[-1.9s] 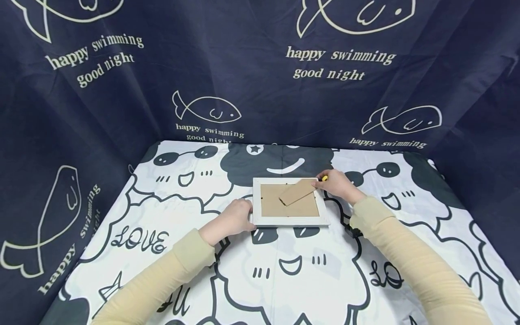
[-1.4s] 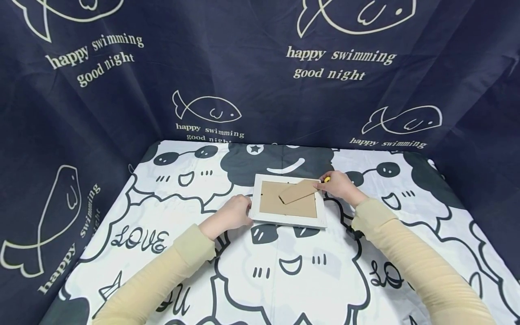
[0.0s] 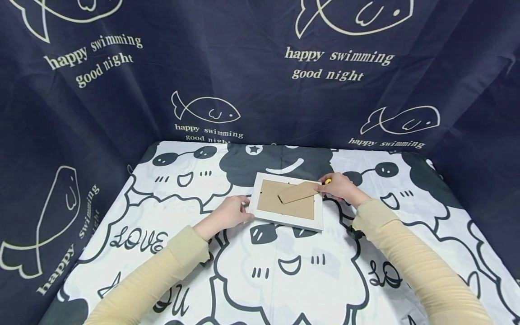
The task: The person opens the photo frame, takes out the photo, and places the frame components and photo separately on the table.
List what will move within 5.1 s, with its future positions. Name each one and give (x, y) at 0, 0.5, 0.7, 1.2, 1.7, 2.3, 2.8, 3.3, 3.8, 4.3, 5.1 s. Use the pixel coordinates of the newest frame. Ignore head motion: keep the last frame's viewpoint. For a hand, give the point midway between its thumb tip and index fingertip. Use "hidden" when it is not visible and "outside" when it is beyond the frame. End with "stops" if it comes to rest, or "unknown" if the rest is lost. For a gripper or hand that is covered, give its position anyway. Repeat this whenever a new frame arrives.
black and yellow screwdriver: (328, 181) (328, 182) (327, 182) (331, 184) (334, 190) (336, 194) (336, 197) (337, 199) (337, 202) (338, 204) (366, 209)
left hand: (256, 210) (256, 210) (256, 209) (256, 204) (256, 203) (255, 197) (254, 193) (254, 193) (254, 193) (254, 198) (257, 196)
right hand: (323, 186) (324, 186) (324, 187) (327, 192) (329, 198) (331, 205) (330, 208) (331, 209) (331, 212) (332, 212) (344, 187)

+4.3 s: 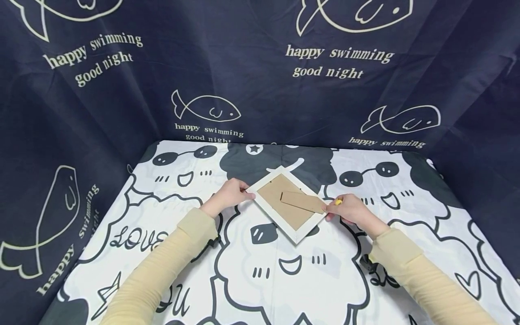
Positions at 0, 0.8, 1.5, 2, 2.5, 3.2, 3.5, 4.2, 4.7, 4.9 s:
black and yellow screwdriver: (339, 202) (368, 207) (371, 180) (356, 178) (325, 181) (308, 181) (308, 183) (304, 188) (300, 176) (297, 169)
left hand: (255, 197) (257, 195) (258, 196) (260, 193) (261, 193) (261, 193) (261, 193) (262, 189) stops
right hand: (333, 210) (345, 185) (411, 156) (403, 167) (360, 174) (338, 176) (338, 180) (331, 189) (326, 170) (320, 159)

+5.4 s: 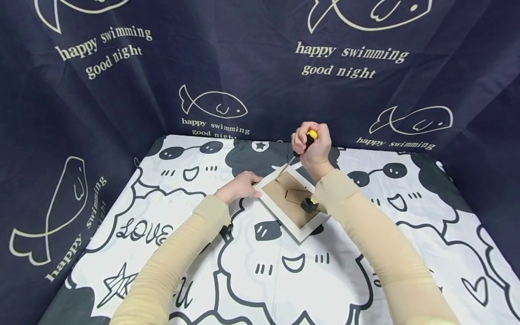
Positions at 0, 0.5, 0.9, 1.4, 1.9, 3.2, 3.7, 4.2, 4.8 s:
black and yellow screwdriver: (297, 154) (288, 143) (283, 138) (289, 143) (295, 160) (275, 141) (279, 139) (299, 149) (336, 156)
right hand: (313, 134) (299, 115) (291, 106) (301, 114) (309, 145) (279, 107) (285, 107) (317, 125) (353, 136)

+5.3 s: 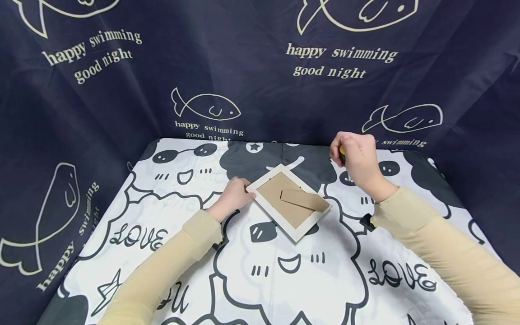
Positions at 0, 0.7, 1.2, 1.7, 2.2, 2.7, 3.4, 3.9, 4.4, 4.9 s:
black and yellow screwdriver: (343, 155) (336, 166) (331, 181) (328, 187) (327, 189) (327, 189) (328, 192) (328, 197) (324, 203) (320, 205)
left hand: (256, 190) (262, 210) (272, 218) (273, 217) (273, 217) (274, 217) (270, 216) (266, 213) (261, 211) (257, 207)
right hand: (345, 146) (331, 168) (326, 186) (323, 194) (323, 196) (323, 197) (324, 201) (324, 205) (321, 212) (317, 216)

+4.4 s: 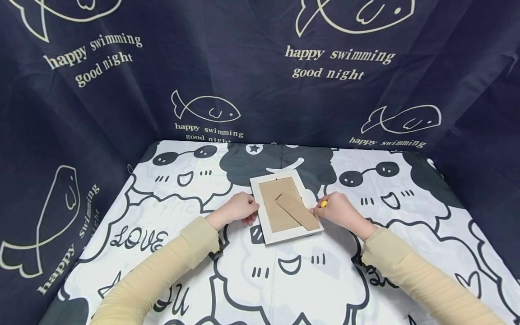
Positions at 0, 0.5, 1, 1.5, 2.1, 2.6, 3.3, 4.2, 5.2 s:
black and yellow screwdriver: (323, 204) (320, 206) (316, 207) (315, 207) (315, 207) (360, 205) (389, 193) (383, 193) (379, 190)
left hand: (261, 212) (257, 208) (257, 203) stops
right hand: (320, 213) (317, 217) (314, 217) (312, 218) (312, 218) (337, 191) (372, 161) (377, 169) (376, 172)

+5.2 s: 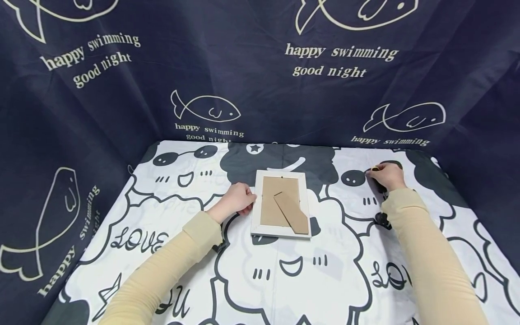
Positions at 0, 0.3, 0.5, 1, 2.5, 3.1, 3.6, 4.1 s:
left hand: (257, 200) (259, 193) (268, 191) (301, 207) (305, 231) (306, 229) (304, 225) (303, 222)
right hand: (379, 172) (379, 166) (373, 161) (345, 160) (309, 174) (309, 172) (308, 169) (307, 166)

